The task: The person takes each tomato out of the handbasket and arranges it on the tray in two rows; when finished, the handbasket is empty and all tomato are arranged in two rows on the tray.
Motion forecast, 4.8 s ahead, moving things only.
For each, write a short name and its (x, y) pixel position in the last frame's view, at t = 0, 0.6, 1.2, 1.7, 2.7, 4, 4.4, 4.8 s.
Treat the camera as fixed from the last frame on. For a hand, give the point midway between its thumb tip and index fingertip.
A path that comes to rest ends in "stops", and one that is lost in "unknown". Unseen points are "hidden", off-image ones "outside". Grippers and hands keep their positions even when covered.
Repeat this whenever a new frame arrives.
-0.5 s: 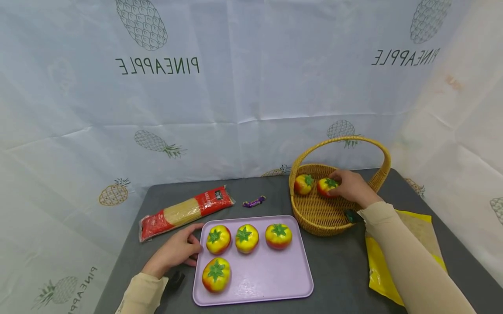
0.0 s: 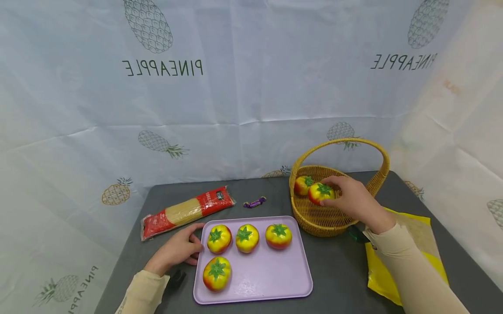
yellow-red tomato: (321, 194) (279, 232) (256, 263) (253, 270) (252, 271) stops
right hand: (322, 194) (279, 236) (254, 269) (250, 277) (249, 279) (256, 266) (273, 244) (307, 199)

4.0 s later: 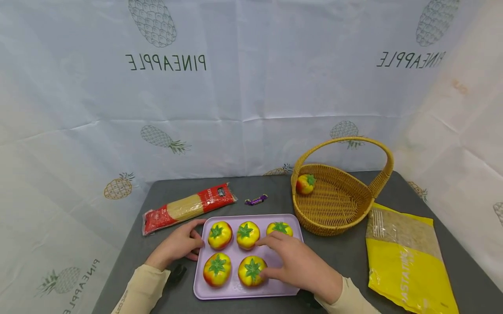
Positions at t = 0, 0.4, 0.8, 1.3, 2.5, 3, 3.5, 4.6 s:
yellow-red tomato: (306, 184) (306, 184) (306, 184) (306, 184) (306, 185) (307, 185) (313, 188) (290, 254)
right hand: (257, 264) (274, 242) (309, 198) (317, 183) (309, 183) (309, 184) (315, 188) (291, 257)

